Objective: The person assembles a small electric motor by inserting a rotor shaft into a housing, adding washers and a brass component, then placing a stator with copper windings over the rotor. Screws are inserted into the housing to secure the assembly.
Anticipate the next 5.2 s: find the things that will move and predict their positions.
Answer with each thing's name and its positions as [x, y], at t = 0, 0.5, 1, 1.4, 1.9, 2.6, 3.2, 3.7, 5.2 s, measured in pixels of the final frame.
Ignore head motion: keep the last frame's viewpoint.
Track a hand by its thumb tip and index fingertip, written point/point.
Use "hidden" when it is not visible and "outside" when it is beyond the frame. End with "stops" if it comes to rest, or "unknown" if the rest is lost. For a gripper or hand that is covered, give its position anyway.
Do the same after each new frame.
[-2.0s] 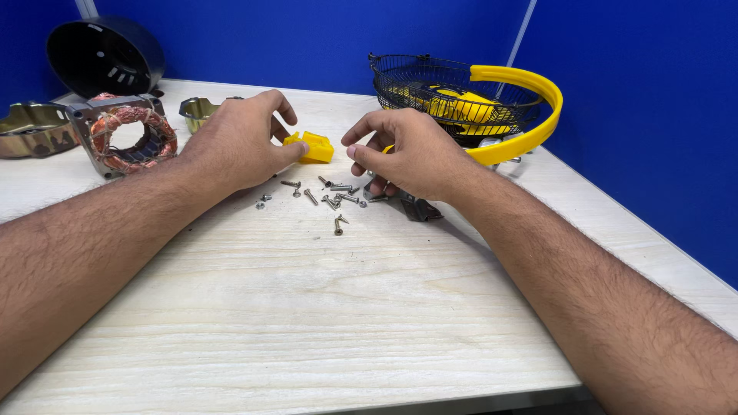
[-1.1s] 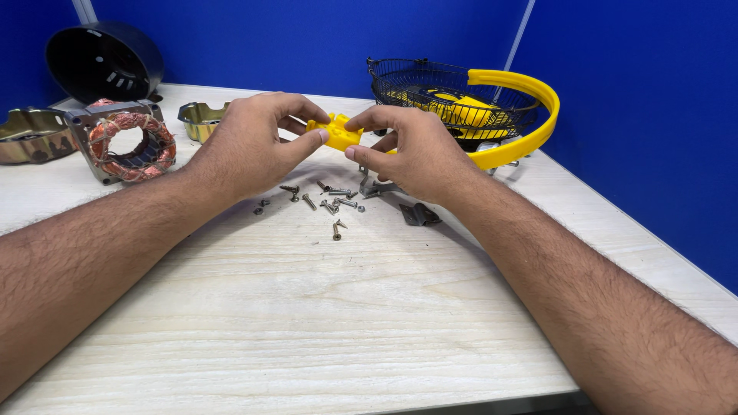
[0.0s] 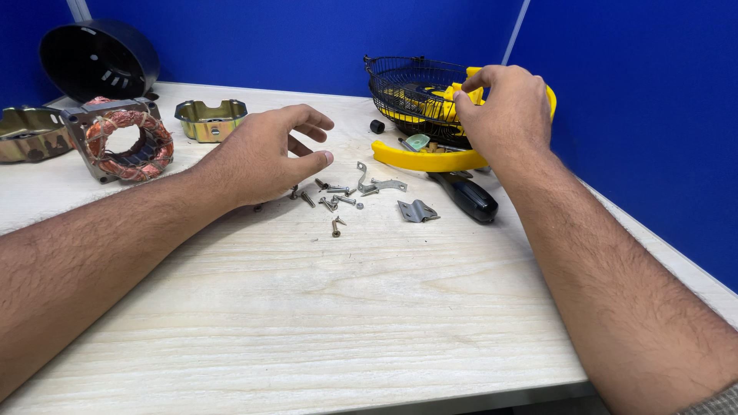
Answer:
curved yellow plastic band: [551, 106] [551, 106] [548, 110] [503, 75] [516, 93] [504, 94] stops
bent metal strap bracket: [375, 183] [375, 183] [375, 183] [375, 183] [375, 183] [375, 183] [375, 183] [368, 183] [407, 178]
brass-colored motor end housing: [211, 120] [211, 120] [211, 120] [211, 120] [211, 120] [211, 120] [211, 120] [211, 120] [254, 129]
left hand: [325, 160]/[325, 133] [324, 161]/[325, 133] [325, 161]/[325, 134] [325, 161]/[325, 137] [325, 164]/[327, 141] [318, 154]/[315, 145] [298, 142]/[284, 144] [302, 124]/[282, 132] [297, 158]/[280, 136]
right hand: [460, 99]/[469, 87] [412, 159]/[399, 141] [417, 177]/[414, 137] [439, 111]/[444, 94] [448, 94]/[454, 81] [425, 83]/[423, 79] [353, 156]/[358, 152] [356, 175]/[361, 164] [421, 151]/[429, 134]

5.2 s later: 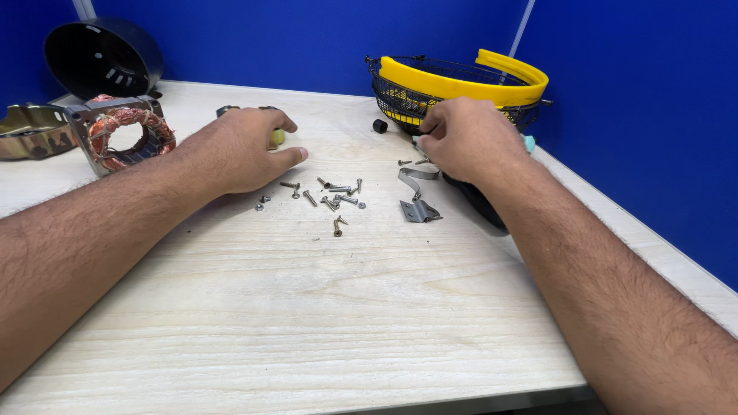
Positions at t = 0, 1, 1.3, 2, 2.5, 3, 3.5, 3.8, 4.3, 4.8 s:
brass-colored motor end housing: [256, 127] [290, 136] [295, 137] [321, 145] [317, 148] stops
silver rotor with shaft: hidden [479, 137] [479, 76] [426, 68] [394, 78] [333, 116] [291, 85] [308, 109] [310, 119] [312, 124]
left hand: [299, 157]/[282, 135] [281, 151]/[278, 141] [285, 150]/[282, 141] [299, 164]/[304, 154] [322, 116]/[310, 108] [318, 72]/[329, 86] [265, 43]/[274, 55] [305, 75]/[303, 84] [309, 89]/[303, 95] [308, 91]/[311, 99]
right hand: [424, 151]/[432, 133] [465, 159]/[492, 142] [459, 95]/[493, 49] [404, 80]/[430, 46] [397, 74]/[406, 74] [343, 117]/[350, 83] [334, 177]/[327, 132] [327, 184]/[327, 162] [326, 186]/[330, 174] [325, 187]/[330, 171]

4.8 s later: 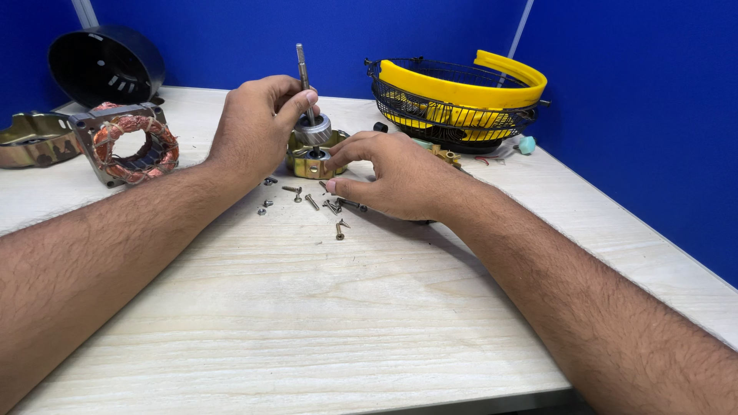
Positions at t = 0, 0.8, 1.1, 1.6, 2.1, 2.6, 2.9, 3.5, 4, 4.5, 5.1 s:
silver rotor with shaft: [312, 129] [317, 134] [317, 133] [317, 135] [317, 135] [316, 134] [316, 134] [317, 134] [324, 138] stops
small tan finned impeller: hidden hidden hidden hidden hidden [446, 156] [446, 156] [449, 118] [391, 92] [386, 88] [358, 26]
left hand: [309, 96]/[311, 104] [324, 129]/[314, 119] [323, 137]/[308, 117] [316, 141]/[303, 117] [315, 146]/[303, 124] [313, 146]/[301, 125] [313, 146]/[301, 125] [313, 145]/[302, 125] [319, 150]/[312, 128] stops
right hand: [326, 191]/[331, 175] [330, 196]/[332, 175] [332, 194]/[333, 174] [333, 193]/[334, 175] [335, 191]/[337, 172] [465, 131]/[462, 117] [458, 148]/[463, 131] [450, 111]/[452, 104] [404, 94]/[397, 78] [394, 84]/[387, 74] [359, 26]/[363, 16]

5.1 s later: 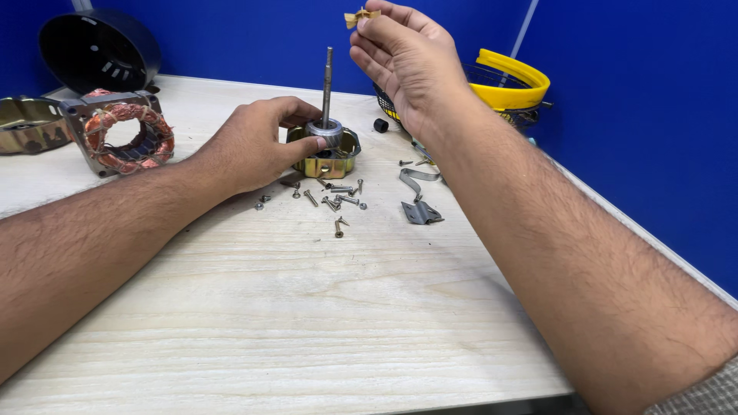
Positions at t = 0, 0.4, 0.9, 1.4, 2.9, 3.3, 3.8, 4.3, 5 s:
small tan finned impeller: [362, 17] [339, 33] [330, 54] [328, 70] [329, 121] stops
small tan finned impeller: [441, 150] [441, 150] [441, 150] [441, 150] [441, 150] [441, 150] [442, 152] [436, 140] [374, 63]
left hand: [319, 146]/[314, 125] [321, 146]/[317, 123] [322, 145]/[319, 124] [319, 145]/[304, 103] [309, 141]/[308, 111] [310, 143]/[307, 105] [311, 145]/[310, 108] [310, 145]/[309, 110] [313, 145]/[315, 112]
right hand: [363, 18]/[368, 8] [334, 46]/[347, 36] [332, 66]/[331, 43] [341, 55]/[337, 48] [363, 115]/[358, 98] [479, 154]/[468, 142] [440, 158]/[449, 154] [440, 151]/[453, 149] [381, 73]/[388, 56]

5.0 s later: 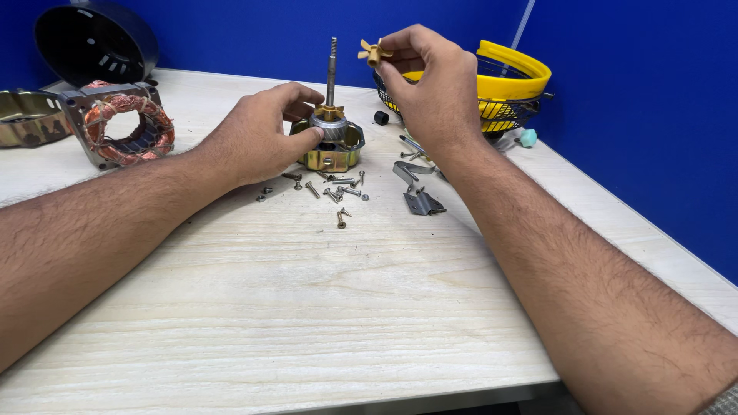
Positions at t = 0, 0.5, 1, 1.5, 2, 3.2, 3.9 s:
small tan finned impeller: [374, 53] [358, 45] [347, 41] [370, 39] [354, 31] [339, 31] [354, 97]
left hand: [313, 137]/[314, 105] [313, 136]/[314, 106] [313, 136]/[311, 107] [313, 137]/[312, 106] [313, 138]/[314, 108] [314, 138]/[313, 109] [329, 119]/[325, 108]
right hand: [381, 64]/[388, 46] [370, 57]/[370, 43] [358, 52]/[364, 31] [373, 49]/[369, 44] [366, 42]/[371, 25] [356, 40]/[347, 25] [366, 100]/[368, 62]

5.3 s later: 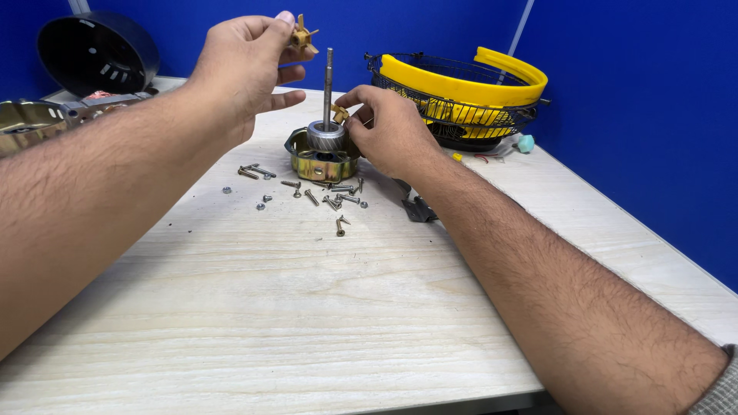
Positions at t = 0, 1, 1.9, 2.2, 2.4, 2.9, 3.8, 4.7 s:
small tan finned impeller: [301, 37] [327, 44] [327, 104] [325, 117] [326, 124] stops
small tan finned impeller: [340, 114] [339, 114] [362, 68] [355, 45] [347, 46] [341, 36] [325, 73] [327, 75]
left hand: [287, 19]/[301, 44] [318, 35]/[321, 55] [320, 96]/[318, 115] [313, 108]/[306, 110] [316, 115]/[309, 119] [315, 113]/[314, 117] stops
right hand: [352, 124]/[344, 109] [350, 126]/[343, 108] [370, 83]/[374, 62] [368, 61]/[365, 40] [361, 60]/[354, 42] [354, 51]/[347, 35] [335, 69]/[337, 50] [340, 73]/[355, 36]

